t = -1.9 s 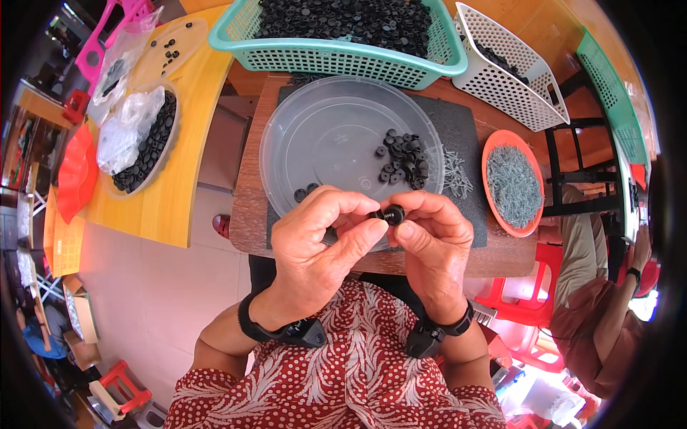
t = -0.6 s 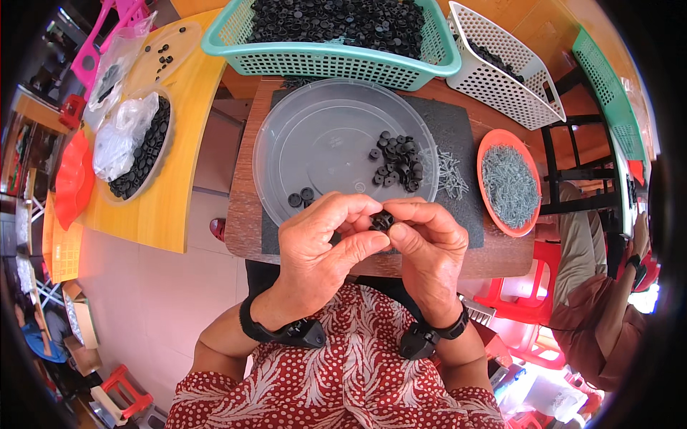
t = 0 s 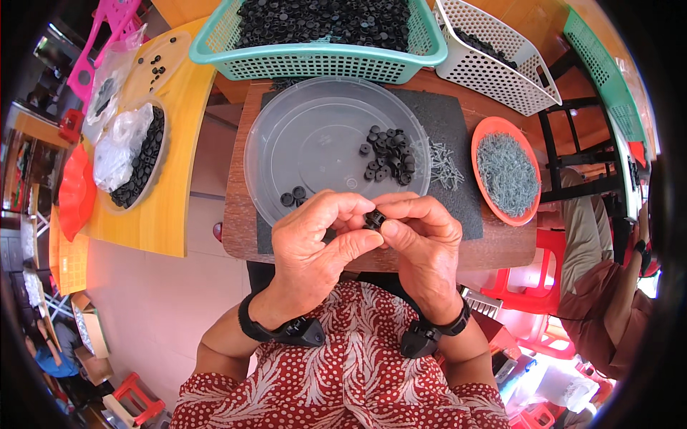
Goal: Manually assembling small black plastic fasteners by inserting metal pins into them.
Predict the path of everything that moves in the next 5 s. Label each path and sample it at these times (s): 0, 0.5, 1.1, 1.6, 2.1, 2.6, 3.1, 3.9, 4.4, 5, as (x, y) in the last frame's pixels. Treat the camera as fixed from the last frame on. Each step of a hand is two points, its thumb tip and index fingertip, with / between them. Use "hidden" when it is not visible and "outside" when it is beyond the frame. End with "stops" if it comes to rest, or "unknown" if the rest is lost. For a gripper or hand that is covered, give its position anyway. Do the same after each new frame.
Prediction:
black plastic fastener with pin: (374, 220) (374, 226) (375, 225) (371, 223) (424, 191) hidden hidden hidden hidden hidden
left hand: (372, 236)/(366, 207) (379, 244)/(370, 211) (385, 239)/(368, 218) (381, 237)/(363, 216) (343, 209)/(338, 183) (289, 190)/(289, 175) (355, 154)/(385, 131) (359, 164)/(393, 153) (336, 170)/(376, 161) (342, 176)/(354, 167)
right hand: (385, 224)/(389, 207) (384, 232)/(388, 216) (387, 228)/(388, 218) (378, 247)/(383, 216) (416, 205)/(430, 186) (513, 71)/(518, 65) (501, 71)/(504, 62) (468, 162)/(469, 152) (465, 189)/(465, 181) (458, 200)/(461, 190)

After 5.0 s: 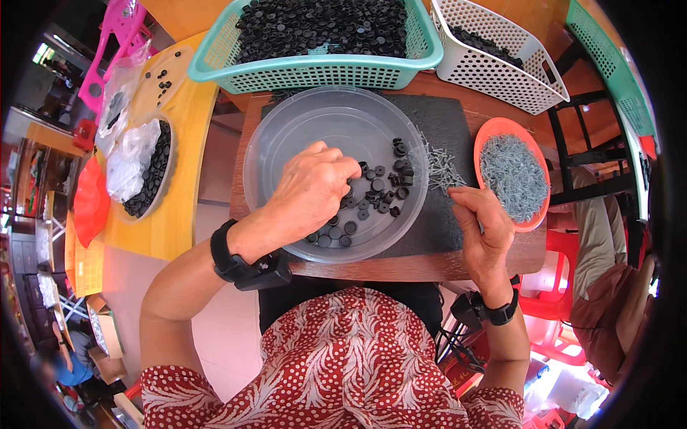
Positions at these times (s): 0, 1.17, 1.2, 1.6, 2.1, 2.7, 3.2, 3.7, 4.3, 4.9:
small black plastic disc: hidden hidden hidden hidden (359, 194) (364, 198) (369, 201) (356, 199) (349, 205) (345, 211)
left hand: (341, 186)/(352, 176) (349, 193)/(359, 187) (349, 193)/(359, 187) (358, 198)/(358, 192) (356, 188)/(358, 188) (355, 192)/(353, 187) (366, 200)/(365, 177) (351, 195)/(360, 182) (346, 203)/(353, 188) (339, 207)/(360, 198)
right hand: (459, 207)/(461, 198) (457, 202)/(460, 192) (456, 201)/(458, 191) (447, 202)/(442, 190) (447, 194)/(442, 190) (450, 203)/(444, 188) (389, 212)/(395, 193) (389, 210)/(394, 197) (381, 215)/(382, 203) (389, 225)/(395, 216)

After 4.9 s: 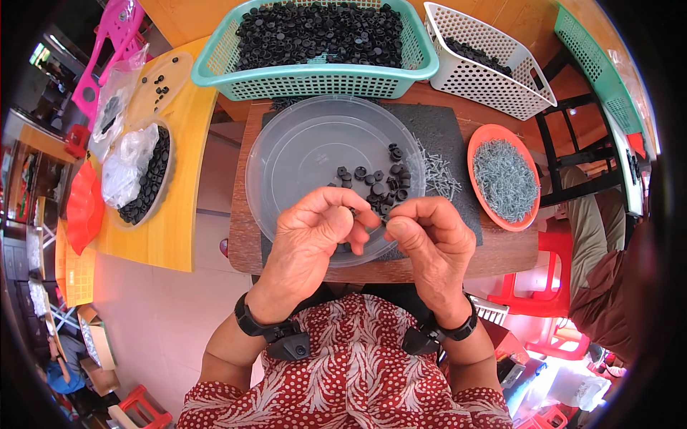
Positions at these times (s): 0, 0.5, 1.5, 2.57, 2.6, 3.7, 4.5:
small black plastic disc: (352, 213) (360, 222) (363, 227) (362, 223) (358, 222) (326, 219) (347, 220)
thin metal pin: (383, 222) (373, 222) hidden (368, 223) (367, 223) (338, 217) (360, 221)
left hand: (347, 209)/(365, 201) (348, 218)/(361, 211) (364, 232)/(362, 213) (358, 228)/(358, 213) (357, 225)/(357, 211) (324, 223)/(323, 208) (347, 226)/(346, 208)
right hand: (394, 226)/(399, 217) (387, 235)/(389, 221) (381, 233)/(385, 226) (380, 232)/(385, 223) (381, 229)/(385, 220) (397, 225)/(396, 209) (380, 236)/(382, 210)

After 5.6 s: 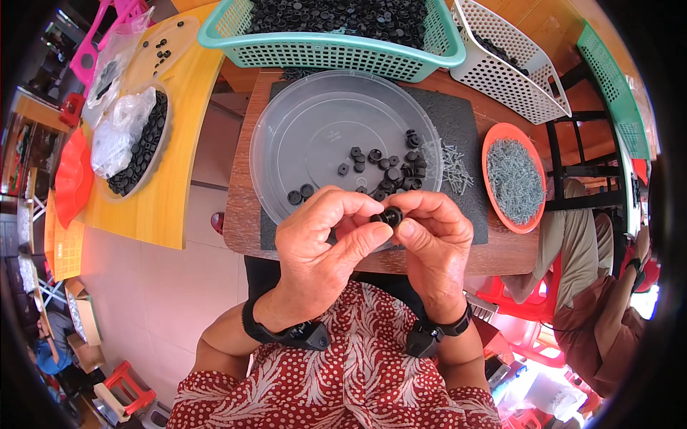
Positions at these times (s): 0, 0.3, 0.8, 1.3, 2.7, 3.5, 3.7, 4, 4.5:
small black plastic disc: (377, 219) (378, 222) (386, 221) (387, 220) (389, 225) (393, 235) (385, 224) (391, 241) (488, 189)
round black plastic cap: (392, 217) (392, 218) (392, 218) (393, 219) (394, 224) (396, 235) (387, 223) (391, 240) (488, 189)
left hand: (380, 232)/(374, 208) (385, 234)/(376, 212) (390, 237)/(382, 207) (393, 239)/(385, 208) (397, 242)/(391, 210) (405, 253)/(387, 222) (393, 240)/(383, 211) (392, 248)/(392, 224) (375, 204)/(390, 185)
right hand: (396, 229)/(400, 200) (396, 226)/(399, 200) (397, 228)/(405, 204) (399, 224)/(404, 200) (396, 229)/(405, 217) (403, 241)/(409, 228) (389, 255)/(402, 217) (380, 249)/(399, 228) (474, 201)/(491, 184)

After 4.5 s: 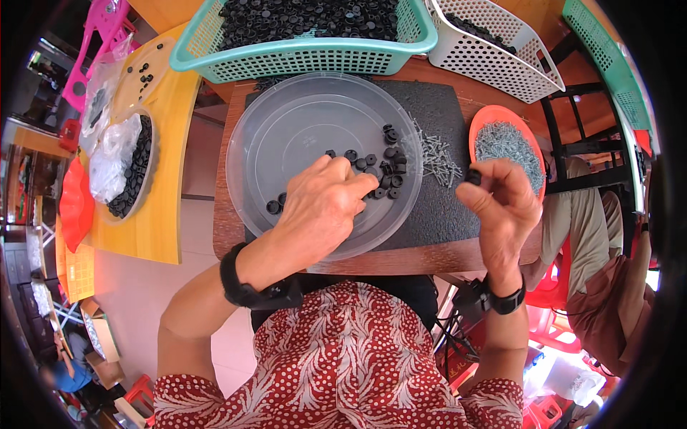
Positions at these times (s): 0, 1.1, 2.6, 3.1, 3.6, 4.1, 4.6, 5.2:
left hand: (356, 204)/(368, 184) (364, 208)/(364, 203) (335, 161)/(342, 149) (345, 214)/(346, 212) (342, 218)/(352, 212) (332, 211)/(356, 204) (328, 221)/(355, 212) (338, 216)/(364, 204)
right hand: (460, 192)/(477, 172) (511, 46)/(520, 35) (455, 188)/(457, 175) (462, 200)/(466, 190) (454, 200)/(444, 177) (445, 192)/(447, 183) (454, 202)/(457, 193) (453, 199)/(454, 197)

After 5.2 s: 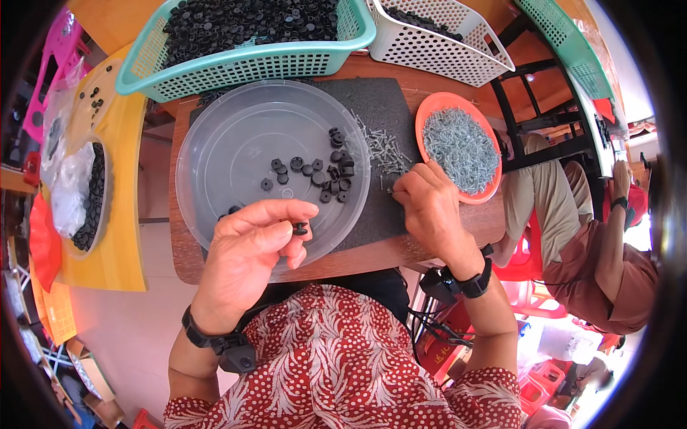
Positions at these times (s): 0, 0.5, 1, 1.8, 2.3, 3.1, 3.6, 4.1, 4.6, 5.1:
small black plastic disc: (301, 228) (305, 222) (314, 223) (297, 224) (296, 232) (304, 238) (294, 234) (252, 217) (261, 208) (271, 219)
thin metal pin: hidden hidden hidden (306, 230) (309, 231) (313, 241) (306, 241) (266, 216) (272, 209) (279, 219)
round black plastic cap: hidden hidden hidden hidden hidden hidden hidden (300, 165) (289, 193) (292, 213)
left hand: (284, 226)/(310, 211) (290, 220)/(314, 204) (304, 221)/(321, 206) (288, 224)/(291, 207) (291, 237)/(287, 203) (296, 239)/(291, 199) (290, 238)/(291, 211) (247, 221)/(253, 204) (257, 210)/(263, 194) (268, 226)/(270, 205)
right hand: (406, 192)/(406, 190) (408, 196)/(408, 183) (337, 235)/(333, 225) (318, 237)/(314, 222) (322, 236)/(317, 214) (320, 247)/(309, 224) (322, 251)/(308, 223) (314, 169)/(310, 160) (307, 206)/(297, 189) (303, 227)/(299, 205)

